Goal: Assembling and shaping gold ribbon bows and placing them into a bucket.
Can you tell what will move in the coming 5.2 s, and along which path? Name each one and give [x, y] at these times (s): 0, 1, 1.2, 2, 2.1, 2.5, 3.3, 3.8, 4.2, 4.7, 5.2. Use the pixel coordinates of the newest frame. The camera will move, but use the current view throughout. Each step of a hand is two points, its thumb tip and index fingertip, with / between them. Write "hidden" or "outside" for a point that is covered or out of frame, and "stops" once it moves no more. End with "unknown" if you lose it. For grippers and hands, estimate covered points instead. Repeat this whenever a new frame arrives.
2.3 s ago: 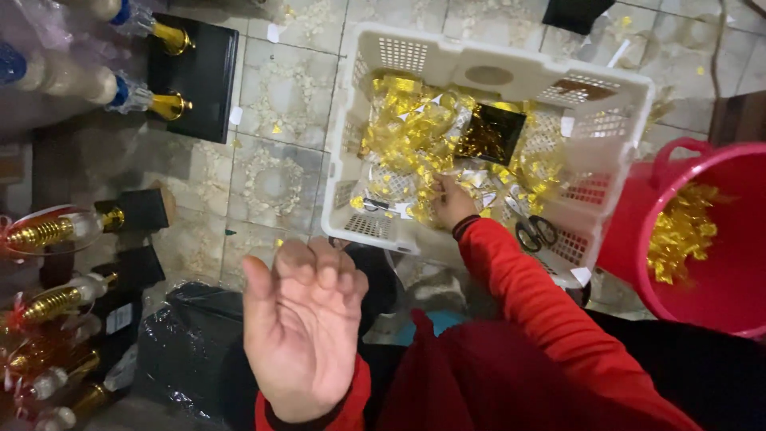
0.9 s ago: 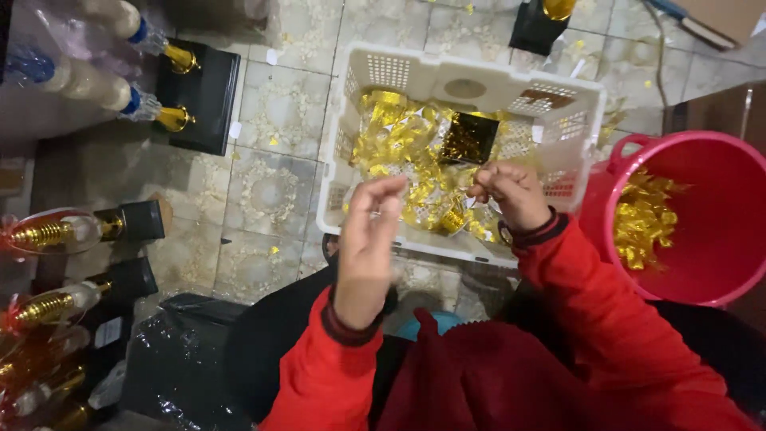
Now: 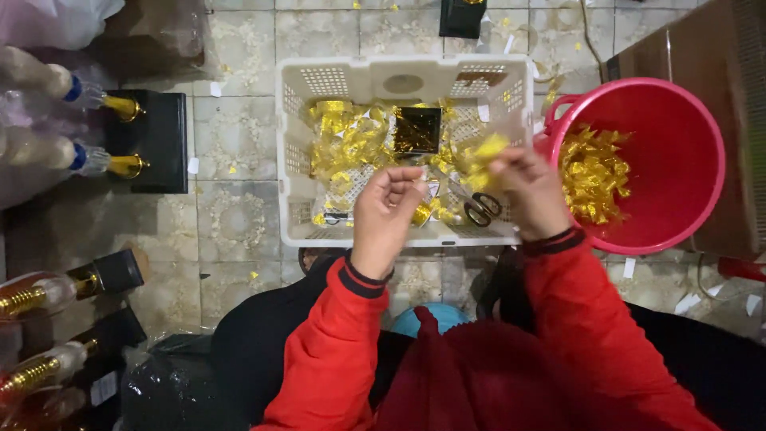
gold ribbon strip: hidden hidden hidden hidden hidden [386, 155] [479, 188] [448, 215] [472, 221] [466, 204] [451, 201]
left hand: [423, 187]/[420, 176] [453, 268]/[444, 244] [451, 266]/[441, 245] [444, 269]/[430, 248] [444, 272]/[431, 254] [424, 235]/[398, 194] [457, 220]/[440, 199] [443, 226]/[438, 198] [431, 223]/[440, 225] [454, 217]/[453, 201] [418, 209]/[426, 189]
right hand: [502, 167]/[504, 158] [478, 180]/[477, 176] [492, 160]/[487, 156] [369, 166]/[367, 146] [368, 169]/[369, 153] [393, 160]/[390, 145] [563, 163]/[596, 131] [474, 224]/[467, 207] [489, 235]/[475, 200] [485, 210]/[488, 201] [483, 214]/[477, 204]

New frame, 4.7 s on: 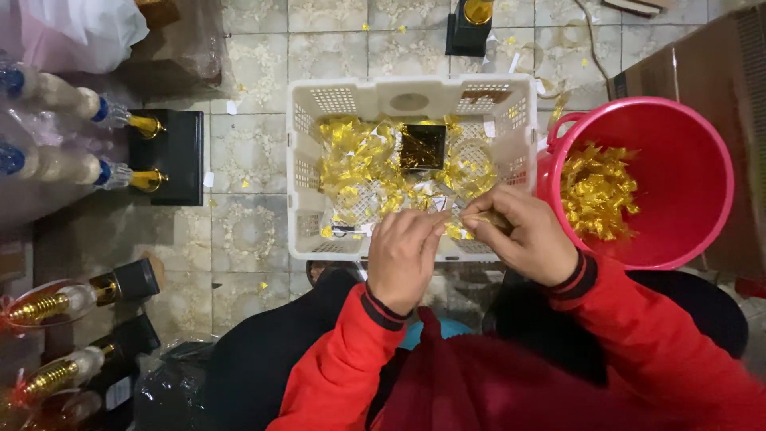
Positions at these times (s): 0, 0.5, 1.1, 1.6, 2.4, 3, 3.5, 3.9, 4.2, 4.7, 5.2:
gold ribbon strip: [454, 219] [439, 216] [438, 208] [442, 220] [432, 217] [453, 242] [444, 240] [446, 240] [448, 235] [447, 231] [434, 219]
left hand: [441, 232]/[441, 216] [407, 224]/[415, 204] [408, 218]/[407, 213] [428, 215]/[416, 214] [436, 225]/[433, 221] [447, 241]/[444, 240] [441, 236]/[439, 232] [442, 238]/[440, 237] [441, 242]/[444, 237] [442, 235]/[444, 235] [425, 215]/[428, 215]
right hand: [472, 225]/[475, 216] [472, 228]/[465, 219] [469, 214]/[471, 205] [456, 223]/[453, 211] [457, 217]/[449, 194] [468, 230]/[468, 232] [458, 236]/[453, 230] [458, 236]/[450, 224] [457, 233]/[457, 224] [457, 230]/[459, 222] [454, 233]/[450, 210]

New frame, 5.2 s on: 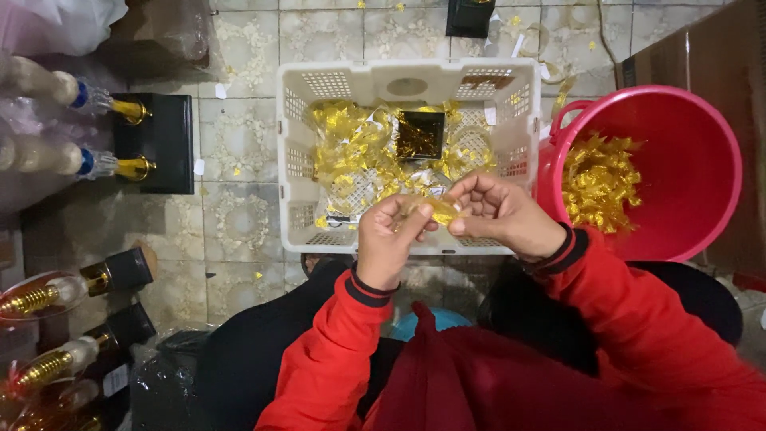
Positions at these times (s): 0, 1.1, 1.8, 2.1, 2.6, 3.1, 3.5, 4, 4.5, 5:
gold ribbon strip: [436, 212] [367, 182] [380, 187] [376, 194] [388, 185] [400, 189] [393, 186] [405, 207] [400, 204] [409, 207]
gold twist tie: hidden hidden hidden [433, 122] [417, 147] [388, 190] [376, 176] [411, 186] stops
left hand: [426, 208]/[429, 208] [351, 186]/[355, 186] [365, 191]/[365, 191] [357, 197]/[360, 198] [381, 189]/[383, 189] [400, 195]/[399, 202] [381, 190]/[381, 192] [412, 206]/[407, 204] [408, 202]/[401, 196] [413, 206]/[413, 200]
right hand: [457, 227]/[453, 203] [414, 133]/[415, 120] [420, 124]/[418, 119] [434, 123]/[433, 114] [426, 171]/[440, 172] [410, 208]/[417, 201] [411, 217]/[407, 205] [432, 181]/[424, 170] [423, 176]/[413, 165] [421, 171]/[410, 163]

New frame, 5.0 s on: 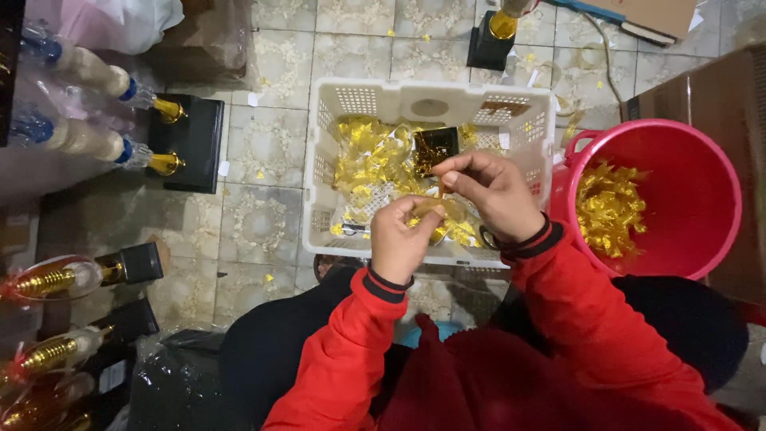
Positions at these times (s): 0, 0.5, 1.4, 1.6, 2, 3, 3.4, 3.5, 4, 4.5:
gold ribbon strip: [436, 211] [429, 204] [427, 197] [425, 199] [424, 192] [427, 192] [422, 196] [424, 198] [436, 208] [425, 204]
gold twist tie: [440, 189] [429, 190] [412, 179] [406, 178] [407, 178] [409, 177] [404, 176] [406, 177] [431, 189] [430, 194]
left hand: [439, 211]/[438, 206] [441, 207]/[441, 209] [420, 193]/[426, 194] [413, 193]/[417, 191] [406, 195]/[410, 191] [415, 190]/[414, 186] [409, 189]/[412, 183] [414, 189]/[417, 184] [435, 200]/[432, 194] [429, 204]/[422, 198]
right hand: [451, 176]/[441, 169] [440, 191]/[435, 183] [454, 202]/[452, 203] [441, 215]/[441, 215] [413, 232]/[409, 219] [447, 197]/[445, 193] [431, 216]/[430, 213] [427, 223]/[427, 219] [445, 189]/[439, 180] [440, 205]/[442, 200]

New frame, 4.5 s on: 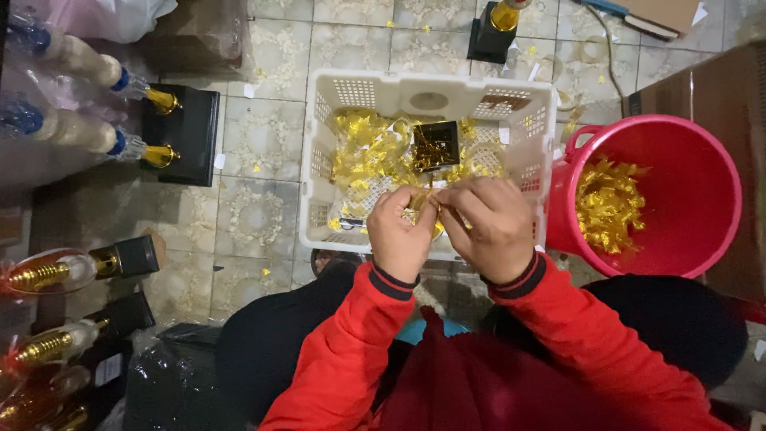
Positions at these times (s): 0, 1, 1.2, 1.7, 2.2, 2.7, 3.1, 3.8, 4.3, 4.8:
gold ribbon strip: [426, 201] [428, 203] [429, 201] [450, 211] [465, 219] [452, 199] [438, 189] [453, 184] [469, 195] [479, 201]
gold twist tie: [431, 192] hidden hidden [453, 211] [453, 210] [454, 202] [455, 196] [473, 194] [489, 198] [510, 201]
left hand: [430, 201]/[423, 196] [427, 198]/[431, 196] [425, 193]/[431, 190] [450, 216]/[448, 203] [454, 214]/[445, 207] [440, 203]/[437, 194] [437, 196]/[438, 187] [451, 196]/[447, 196] [467, 206]/[472, 199] [482, 208]/[477, 207]
right hand: [442, 203]/[444, 197] [444, 233]/[449, 229] [439, 235]/[443, 222] [463, 198]/[459, 190] [468, 197]/[462, 199] [459, 203]/[455, 202] [466, 197]/[466, 189] [475, 202]/[471, 186] [491, 207]/[487, 198] [505, 209]/[511, 202]

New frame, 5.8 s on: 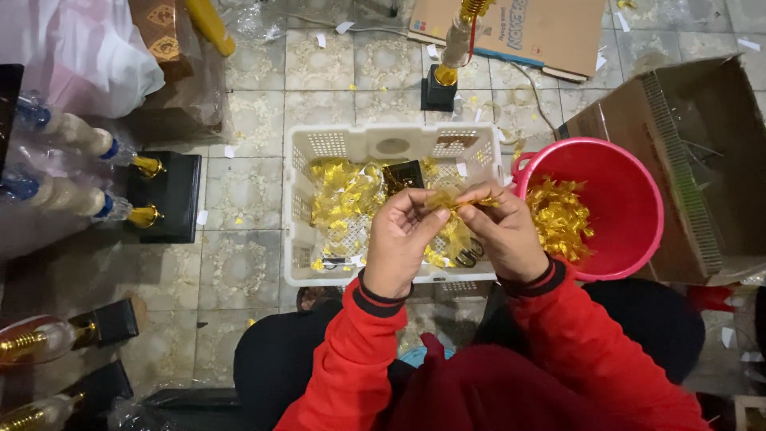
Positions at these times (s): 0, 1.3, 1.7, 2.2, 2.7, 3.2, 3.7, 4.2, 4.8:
gold ribbon strip: [451, 213] [457, 225] [461, 229] [460, 244] [458, 223] [436, 206] [443, 218] [441, 211] [453, 226]
gold twist tie: [475, 202] [466, 238] [468, 238] [487, 214] [493, 215] [450, 217] [462, 216] [468, 217] [474, 217]
left hand: [443, 213]/[438, 198] [455, 239]/[440, 175] [464, 236]/[444, 172] [445, 236]/[444, 186] [455, 226]/[452, 220] [429, 216]/[433, 205] [443, 226]/[445, 212] [434, 218]/[440, 208] [450, 233]/[455, 222]
right hand: [465, 213]/[465, 204] [479, 239]/[472, 235] [475, 236]/[475, 241] [471, 234]/[470, 222] [472, 228]/[476, 218] [495, 205]/[502, 180] [462, 217]/[467, 210] [462, 215]/[458, 208] [467, 224]/[475, 214]

